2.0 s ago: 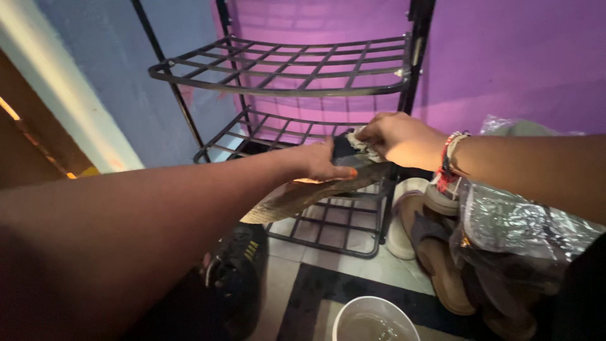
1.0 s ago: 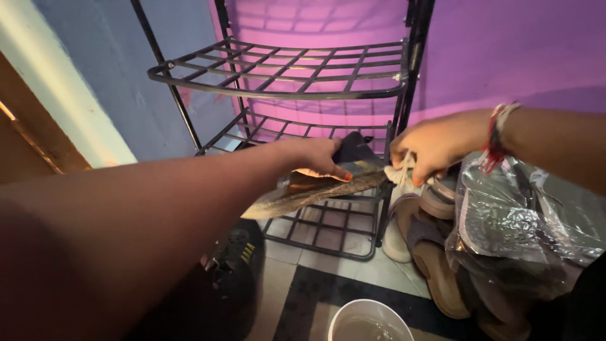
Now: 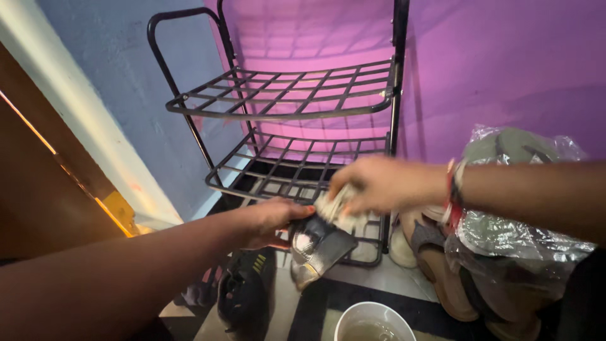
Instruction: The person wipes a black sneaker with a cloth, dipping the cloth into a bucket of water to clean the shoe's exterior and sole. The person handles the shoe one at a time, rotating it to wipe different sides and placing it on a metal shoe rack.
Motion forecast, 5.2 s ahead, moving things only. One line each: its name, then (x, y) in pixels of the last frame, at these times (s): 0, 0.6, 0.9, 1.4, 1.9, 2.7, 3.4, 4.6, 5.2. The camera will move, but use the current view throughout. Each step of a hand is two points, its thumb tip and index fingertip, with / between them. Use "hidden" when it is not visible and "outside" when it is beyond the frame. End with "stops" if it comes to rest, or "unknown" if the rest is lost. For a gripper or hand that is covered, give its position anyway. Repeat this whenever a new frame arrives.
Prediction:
black sneaker with yellow stripes: (318, 244) (308, 248) (309, 254) (287, 250) (286, 240) (277, 257) (284, 190) (300, 179) (301, 185)
off-white cleaning cloth: (339, 206) (331, 214) (292, 221) (310, 228) (300, 214) (295, 232) (323, 159) (320, 153) (309, 163)
left hand: (310, 209)/(314, 217) (295, 211)/(301, 218) (296, 220)/(305, 219) (278, 211)/(288, 219) (266, 201)/(276, 204) (287, 204)/(257, 204) (252, 141)/(267, 162) (268, 157)/(255, 174) (277, 178)/(242, 176)
right hand: (347, 212)/(330, 200) (335, 210)/(330, 203) (297, 223)/(292, 210) (304, 229)/(305, 233) (292, 218)/(300, 216) (296, 237)/(293, 218) (318, 138)/(314, 142) (325, 156)/(315, 147) (319, 175)/(305, 160)

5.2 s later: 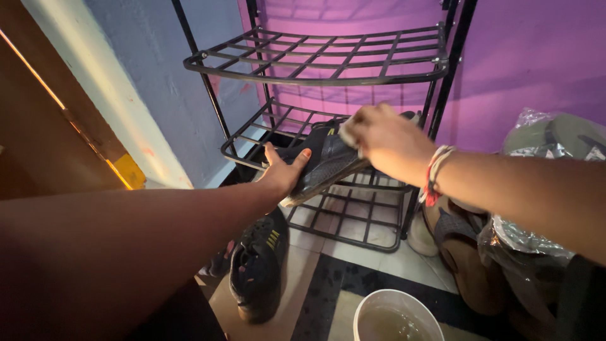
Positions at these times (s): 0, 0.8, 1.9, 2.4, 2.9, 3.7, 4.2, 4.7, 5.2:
black sneaker with yellow stripes: (329, 159) (341, 160) (333, 174) (350, 158) (331, 177) (340, 154) (340, 160) (333, 154) (349, 159)
off-white cleaning cloth: (348, 134) (367, 127) (320, 147) (320, 151) (321, 155) (367, 159) (432, 152) (465, 133) (455, 136)
left hand: (306, 148)/(266, 143) (318, 164)/(300, 143) (321, 169)/(307, 146) (322, 168)/(309, 151) (317, 170)/(309, 153) (330, 162)/(316, 142) (325, 163)/(299, 132) (324, 143)/(291, 126) (344, 155)/(329, 147)
right hand: (359, 149)/(344, 130) (376, 134)/(368, 131) (333, 153)/(319, 146) (406, 137)/(401, 131) (323, 171)/(317, 163) (372, 158)/(368, 162) (449, 152)/(424, 145) (493, 138)/(459, 124) (476, 135)/(448, 124)

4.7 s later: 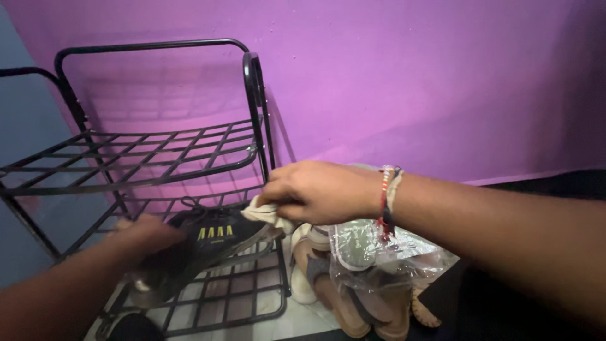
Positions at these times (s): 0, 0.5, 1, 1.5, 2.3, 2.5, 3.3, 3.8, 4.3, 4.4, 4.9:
black sneaker with yellow stripes: (202, 244) (220, 244) (201, 259) (201, 237) (198, 242) (192, 247) (210, 265) (206, 252) (206, 253) (204, 255) (203, 267)
off-white cleaning cloth: (267, 215) (266, 217) (256, 241) (274, 234) (282, 226) (279, 224) (206, 232) (180, 260) (194, 239) (195, 241) (197, 246)
left hand: (188, 238)/(150, 229) (213, 242)/(198, 237) (210, 238)/(193, 233) (190, 221)/(177, 209) (155, 279)/(165, 251) (145, 287)/(151, 265) (182, 219)/(188, 252) (169, 246)/(177, 250) (193, 232)/(191, 233) (196, 233)/(194, 234) (199, 252)/(198, 251)
right hand: (284, 215)/(263, 209) (278, 213)/(260, 208) (262, 229)/(254, 226) (274, 221)/(261, 219) (275, 215)/(263, 217) (268, 215)/(260, 213) (212, 218)/(197, 215) (205, 266)/(205, 248) (207, 261)/(215, 250) stops

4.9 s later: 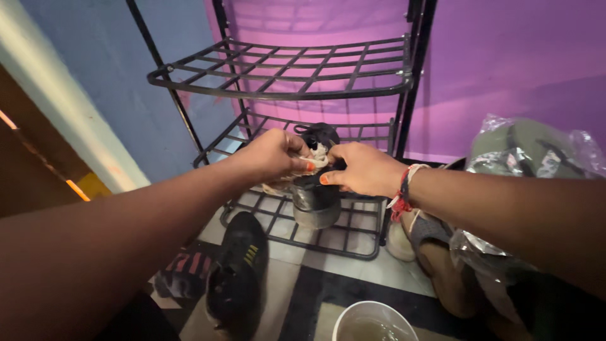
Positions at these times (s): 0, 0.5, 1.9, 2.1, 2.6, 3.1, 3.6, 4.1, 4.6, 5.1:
black sneaker with yellow stripes: (315, 185) (319, 185) (321, 173) (327, 177) (329, 168) (354, 171) (354, 171) (332, 153) (324, 143) (332, 158)
off-white cleaning cloth: (308, 162) (307, 166) (359, 167) (326, 136) (321, 153) (365, 139) (346, 121) (287, 178) (276, 140) (327, 152)
left hand: (309, 169)/(307, 167) (317, 161)/(313, 159) (326, 194)/(307, 180) (334, 190)/(314, 174) (334, 180)/(324, 167) (350, 182)/(335, 176) (353, 126)/(355, 125) (298, 170)/(297, 175) (288, 133)/(287, 135) (324, 168)/(327, 143)
right hand: (321, 182)/(328, 173) (323, 179)/(332, 165) (339, 150)/(343, 160) (333, 138)/(332, 143) (341, 153)/(320, 154) (366, 120)/(354, 129) (367, 118)/(357, 117) (322, 187)/(327, 167) (329, 158)/(340, 153) (353, 167)/(349, 169)

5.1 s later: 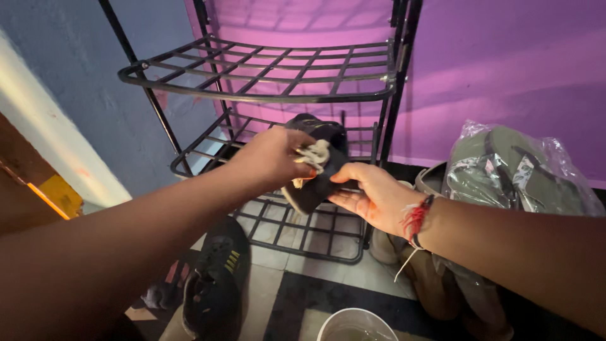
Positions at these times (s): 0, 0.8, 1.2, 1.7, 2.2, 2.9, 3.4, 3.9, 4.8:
black sneaker with yellow stripes: (317, 166) (338, 171) (339, 162) (337, 159) (334, 171) (337, 170) (333, 175) (328, 172) (319, 188)
off-white cleaning cloth: (312, 159) (323, 132) (338, 185) (347, 185) (330, 157) (334, 164) (325, 122) (327, 144) (311, 150)
left hand: (309, 176)/(312, 149) (326, 147)/(322, 128) (333, 199)/(333, 181) (329, 195)/(339, 176) (323, 171)/(328, 150) (320, 170)/(329, 161) (319, 118)/(320, 124) (312, 152)/(324, 141) (297, 159)/(308, 143)
right hand: (338, 175)/(335, 176) (353, 180)/(362, 198) (352, 181)/(362, 201) (351, 187)/(357, 201) (348, 191)/(352, 203) (352, 190)/(361, 195) (348, 191)/(363, 203) (344, 195)/(358, 202) (339, 209)/(349, 209)

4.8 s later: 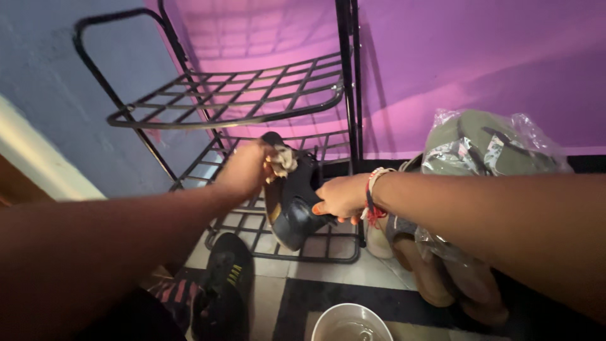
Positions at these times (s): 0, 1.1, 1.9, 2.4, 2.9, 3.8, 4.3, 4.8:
black sneaker with yellow stripes: (294, 194) (288, 190) (287, 214) (289, 202) (272, 199) (261, 199) (250, 217) (244, 205)
off-white cleaning cloth: (281, 161) (290, 191) (276, 185) (315, 158) (325, 155) (298, 155) (237, 183) (261, 155)
left hand: (269, 171)/(277, 155) (280, 208)/(287, 187) (287, 185)/(277, 169) (326, 211)/(282, 172) (313, 202)/(278, 174) (244, 229)/(263, 188) (241, 242)/(263, 206) (240, 247)/(261, 207)
right hand: (313, 210)/(326, 209) (308, 209)/(331, 220) (281, 209)/(268, 167) (314, 147)/(312, 157) (328, 141)/(320, 150) (299, 147)/(295, 146) (246, 183)/(230, 182) (262, 163)/(253, 158)

